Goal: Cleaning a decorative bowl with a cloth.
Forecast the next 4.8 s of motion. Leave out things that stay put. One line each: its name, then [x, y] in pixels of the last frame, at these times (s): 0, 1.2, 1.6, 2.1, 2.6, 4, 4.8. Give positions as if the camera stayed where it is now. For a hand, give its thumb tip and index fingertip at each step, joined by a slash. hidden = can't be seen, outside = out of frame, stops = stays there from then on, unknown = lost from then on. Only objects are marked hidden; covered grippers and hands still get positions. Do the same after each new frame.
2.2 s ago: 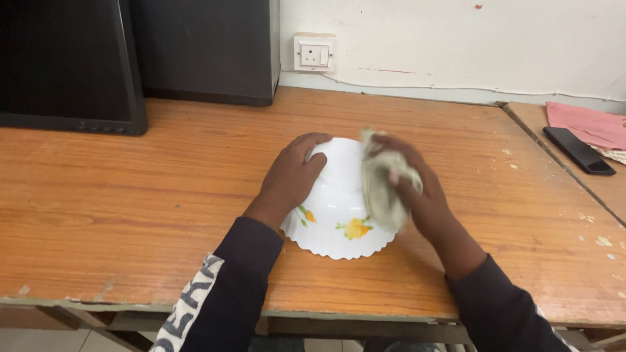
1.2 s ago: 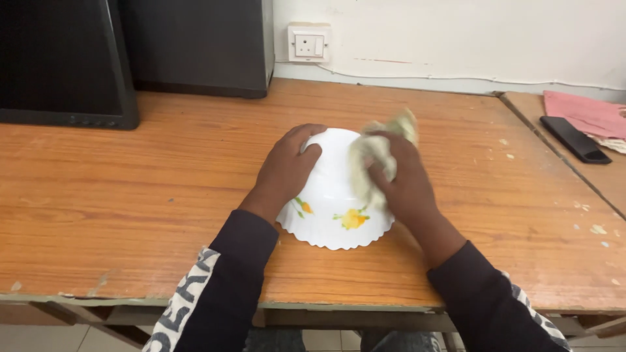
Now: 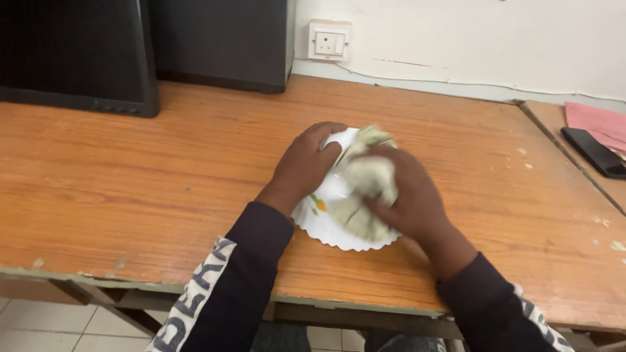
white floral bowl with scalloped rim: [347, 190] [349, 191] [350, 190] [350, 191] [362, 205] [367, 194] [359, 187]
pale green cloth: [365, 186] [405, 177] [413, 184] [376, 188] [375, 157] [342, 162] [383, 181]
left hand: [334, 145]/[342, 129] [334, 147]/[341, 130] [335, 146]/[342, 130] [335, 147]/[342, 130] [368, 181]/[368, 129] [343, 188]/[337, 156] [408, 199]/[394, 154]
right hand: [359, 194]/[363, 159] [399, 164]/[410, 161] [409, 171]/[429, 196] [383, 186]/[392, 152] [408, 135]/[373, 133] [399, 151]/[384, 138] [395, 147]/[381, 135]

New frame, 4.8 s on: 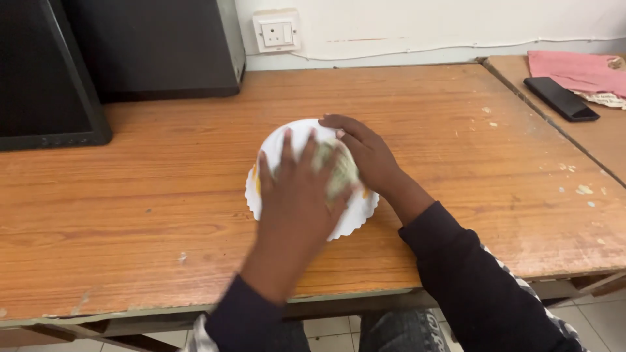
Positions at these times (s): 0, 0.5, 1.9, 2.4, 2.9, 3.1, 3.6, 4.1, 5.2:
white floral bowl with scalloped rim: [311, 180] [306, 178] [302, 161] [313, 164] [311, 160] [315, 164] [309, 166] [304, 165] [312, 165]
pale green cloth: [325, 171] [306, 204] [261, 150] [297, 169] [323, 188] [271, 183] [265, 172] [304, 177] [271, 174]
left hand: [351, 185]/[332, 142] [362, 223]/[289, 183] [278, 145]/[246, 131] [303, 149]/[262, 133] [331, 172]/[285, 158] [262, 143]/[244, 137] [271, 145]/[239, 129] [324, 167]/[269, 147] [282, 150]/[246, 136]
right hand: [339, 134]/[325, 123] [336, 132]/[321, 124] [320, 146]/[324, 123] [320, 148]/[315, 125] [317, 145]/[317, 122] [332, 139]/[325, 127] [328, 147]/[324, 126] [314, 151]/[307, 124] [329, 139]/[323, 124]

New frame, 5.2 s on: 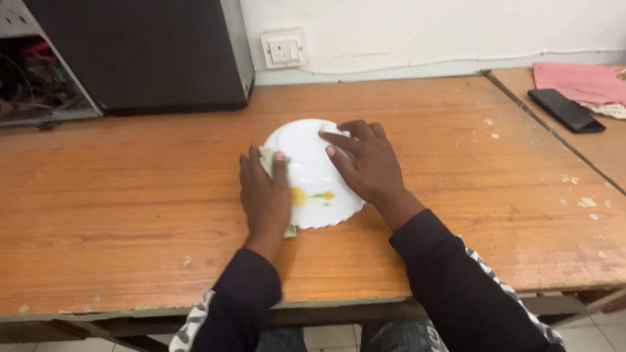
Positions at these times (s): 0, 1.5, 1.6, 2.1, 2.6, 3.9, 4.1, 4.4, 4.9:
white floral bowl with scalloped rim: [313, 174] [330, 187] [334, 188] [329, 184] [334, 181] [316, 181] [311, 182] [305, 180] [307, 178]
pale green cloth: [274, 183] [289, 204] [302, 207] [298, 200] [306, 195] [343, 206] [277, 191] [325, 206] [301, 203]
left hand: [285, 159]/[251, 146] [294, 179]/[258, 168] [317, 196]/[272, 177] [309, 179]/[268, 166] [312, 173]/[270, 161] [376, 211]/[314, 175] [279, 165]/[237, 158] [358, 205]/[295, 181] [329, 208]/[278, 180]
right hand: [329, 149]/[324, 134] [345, 141]/[337, 140] [344, 145]/[332, 132] [336, 147]/[327, 134] [339, 146]/[332, 132] [343, 140]/[328, 132] [334, 153]/[325, 145] [321, 157]/[313, 141] [324, 153]/[315, 140]

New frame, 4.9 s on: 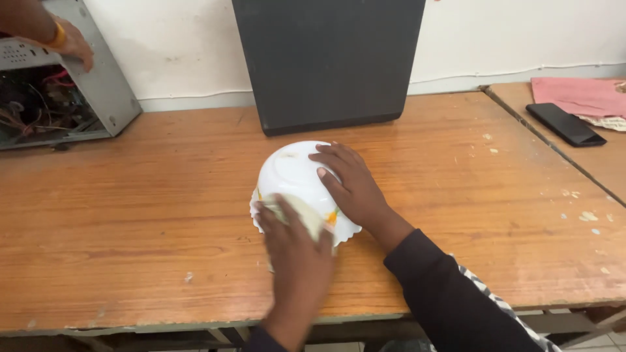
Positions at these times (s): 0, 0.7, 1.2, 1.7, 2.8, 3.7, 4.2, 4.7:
white floral bowl with scalloped rim: [305, 196] [310, 202] [304, 201] [314, 206] [313, 191] [308, 163] [299, 155] [303, 167]
pale green cloth: [299, 221] [288, 206] [258, 251] [257, 260] [290, 272] [337, 205] [330, 132] [251, 113]
left hand: [327, 226]/[277, 197] [292, 209]/[262, 177] [230, 229]/[229, 207] [245, 231]/[260, 215] [277, 259]/[264, 208] [329, 195]/[333, 175] [353, 193]/[349, 142] [255, 133]/[257, 107]
right hand: [321, 172]/[314, 158] [330, 171]/[313, 163] [306, 211]/[310, 160] [324, 207]/[321, 168] [357, 145]/[360, 130] [367, 141]/[337, 143] [355, 154]/[329, 143] [351, 158]/[325, 155]

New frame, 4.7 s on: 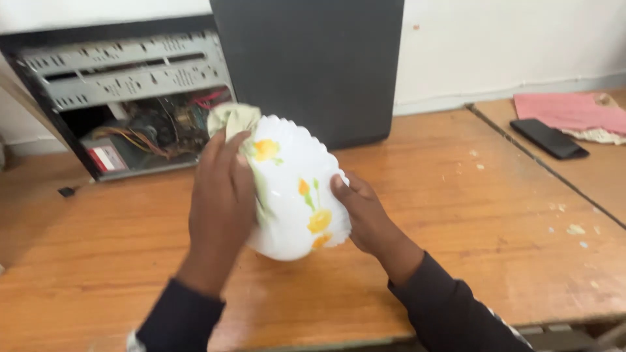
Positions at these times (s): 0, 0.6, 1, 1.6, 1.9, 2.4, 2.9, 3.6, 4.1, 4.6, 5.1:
white floral bowl with scalloped rim: [291, 188] [289, 189] [295, 190] [303, 197] [293, 201] [302, 201] [305, 195] [299, 197] [288, 204] [298, 208] [306, 204]
pale green cloth: [238, 140] [222, 161] [243, 235] [318, 281] [328, 187] [274, 251] [334, 203] [342, 207] [326, 154] [326, 184] [322, 223]
left hand: [242, 159]/[244, 134] [227, 139]/[254, 143] [245, 213]/[261, 207] [320, 262]/[308, 263] [340, 218]/[344, 188] [264, 292]/[282, 276] [340, 174]/[341, 141] [327, 226]/[350, 198] [349, 187]/[350, 176] [341, 170]/[323, 152] [318, 269]/[345, 235]
right hand: [337, 177]/[313, 175] [343, 175]/[316, 173] [351, 166]/[319, 164] [357, 162]/[323, 161] [352, 175]/[323, 168] [355, 168]/[324, 166] [359, 166]/[330, 165] [358, 166]/[333, 169] [350, 176]/[324, 169] [357, 173]/[326, 170] [361, 177]/[333, 172]

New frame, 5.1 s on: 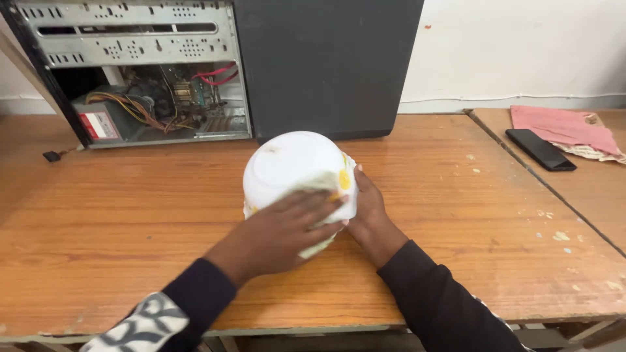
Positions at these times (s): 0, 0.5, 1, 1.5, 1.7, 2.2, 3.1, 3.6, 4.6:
white floral bowl with scalloped rim: [300, 188] [304, 190] [298, 192] [296, 192] [337, 170] [333, 188] [325, 207] [313, 211] [325, 207]
pale green cloth: [319, 205] [354, 143] [319, 234] [221, 178] [230, 194] [234, 190] [229, 188] [328, 210] hidden
left hand: [311, 251]/[341, 219] [344, 122]/[344, 117] [307, 251]/[322, 248] [222, 167]/[215, 159] [217, 177]/[209, 173] [216, 173]/[210, 172] [211, 172]/[212, 170] [329, 223]/[340, 201] [340, 192]/[341, 193]
right hand: [360, 163]/[332, 156] [361, 168]/[338, 165] [354, 170]/[331, 169] [350, 163]/[326, 167] [387, 145]/[373, 142] [313, 256]/[320, 231] [418, 123]/[400, 117] [371, 176]/[350, 180] [377, 182]/[362, 167]

